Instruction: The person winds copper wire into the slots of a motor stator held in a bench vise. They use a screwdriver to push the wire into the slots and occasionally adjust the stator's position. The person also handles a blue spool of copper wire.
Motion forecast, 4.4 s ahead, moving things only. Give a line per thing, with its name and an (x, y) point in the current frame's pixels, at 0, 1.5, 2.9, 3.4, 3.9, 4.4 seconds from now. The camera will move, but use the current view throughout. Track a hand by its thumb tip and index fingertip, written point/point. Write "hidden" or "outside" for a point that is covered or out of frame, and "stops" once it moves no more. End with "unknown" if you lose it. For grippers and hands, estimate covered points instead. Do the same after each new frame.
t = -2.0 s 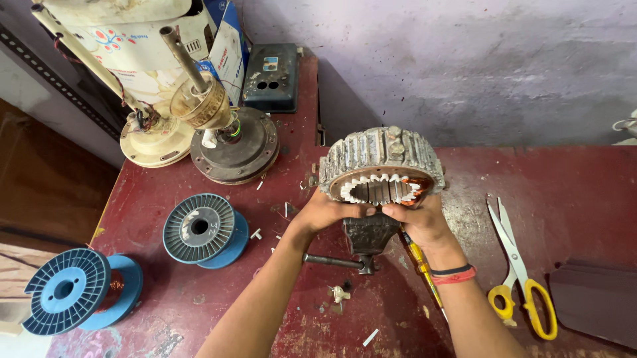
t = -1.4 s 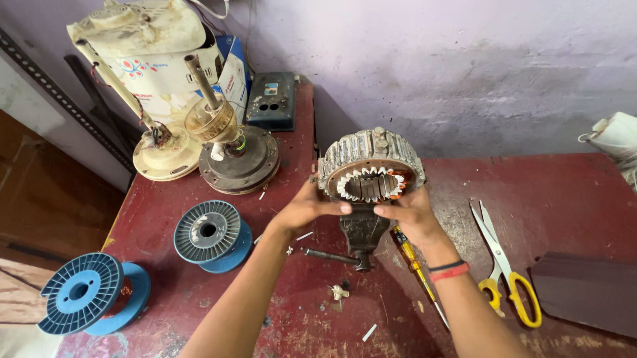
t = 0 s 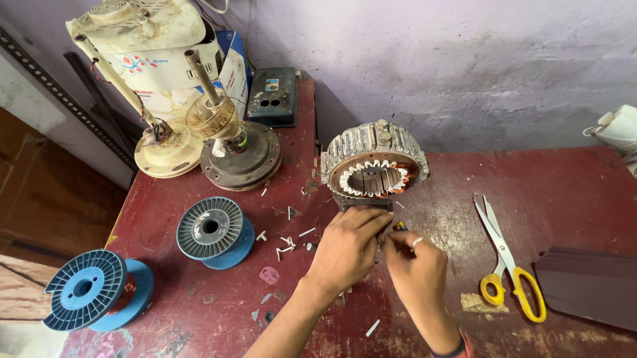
thin copper wire strand: (383, 236) (373, 180) (374, 197) (381, 198) stops
left hand: (376, 237)/(387, 215) (313, 127)/(357, 152) (343, 128)/(352, 147) (344, 130)/(361, 147) (343, 134)/(360, 147) (344, 140)/(363, 144)
right hand: (390, 241)/(390, 238) (377, 185)/(380, 185) (375, 204)/(381, 203) (382, 203)/(384, 208) (388, 201)/(389, 207) (384, 206)/(384, 212)

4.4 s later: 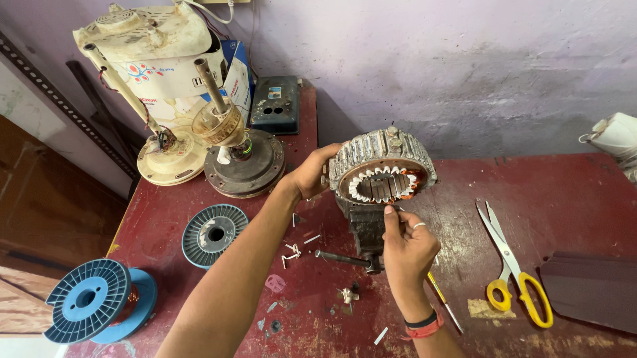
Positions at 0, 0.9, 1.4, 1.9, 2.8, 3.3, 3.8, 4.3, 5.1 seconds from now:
thin copper wire strand: (389, 203) (389, 204) (389, 208) (391, 214) (377, 208) stops
left hand: (346, 147)/(365, 151) (348, 146)/(366, 152) (352, 152)/(366, 156) (346, 152)/(361, 153) (374, 210)/(370, 179) stops
right hand: (388, 211)/(388, 217) (386, 210)/(384, 218) (388, 216)/(385, 229) (392, 223)/(389, 238) (383, 206)/(386, 175) (383, 206)/(382, 180) stops

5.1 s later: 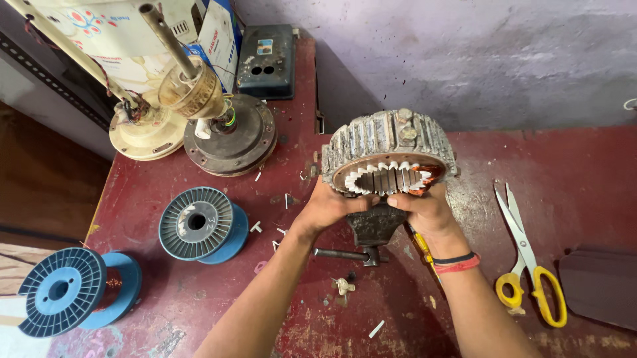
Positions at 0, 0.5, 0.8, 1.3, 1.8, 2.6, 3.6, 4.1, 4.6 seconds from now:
thin copper wire strand: (384, 200) (386, 201) (397, 206) (400, 219) (397, 236) (399, 241) (409, 239) (384, 195) (381, 178)
left hand: (374, 205)/(376, 170) (377, 206)/(379, 172) (379, 207)/(380, 172) (378, 207)/(377, 172) (381, 208)/(380, 174) (387, 250)/(388, 231) (400, 244)/(399, 234) (354, 226)/(357, 221) (316, 131)/(354, 147)
right hand: (395, 201)/(393, 171) (396, 202)/(395, 168) (416, 216)/(434, 189) (411, 236)/(410, 233) (387, 348)/(388, 346) (403, 253)/(414, 232) (422, 247)/(423, 234) (396, 196)/(400, 185) (385, 186)/(392, 178)

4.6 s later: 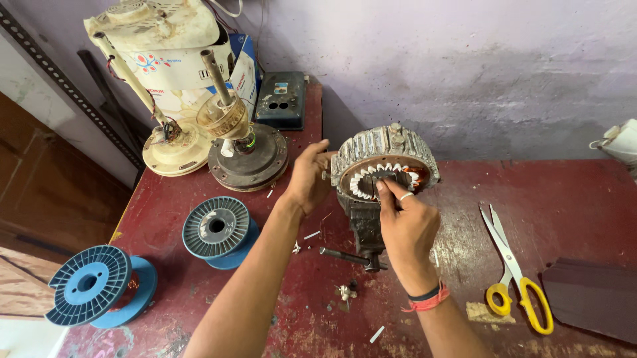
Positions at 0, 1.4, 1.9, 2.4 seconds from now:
thin copper wire strand: (377, 180) (377, 198) (386, 201) (391, 209)
left hand: (325, 144)/(355, 157) (352, 141)/(364, 150) (355, 139)/(369, 148) (354, 148)/(370, 149)
right hand: (380, 185)/(386, 180) (378, 206)/(383, 198) (385, 208)/(395, 200) (389, 221)/(394, 216)

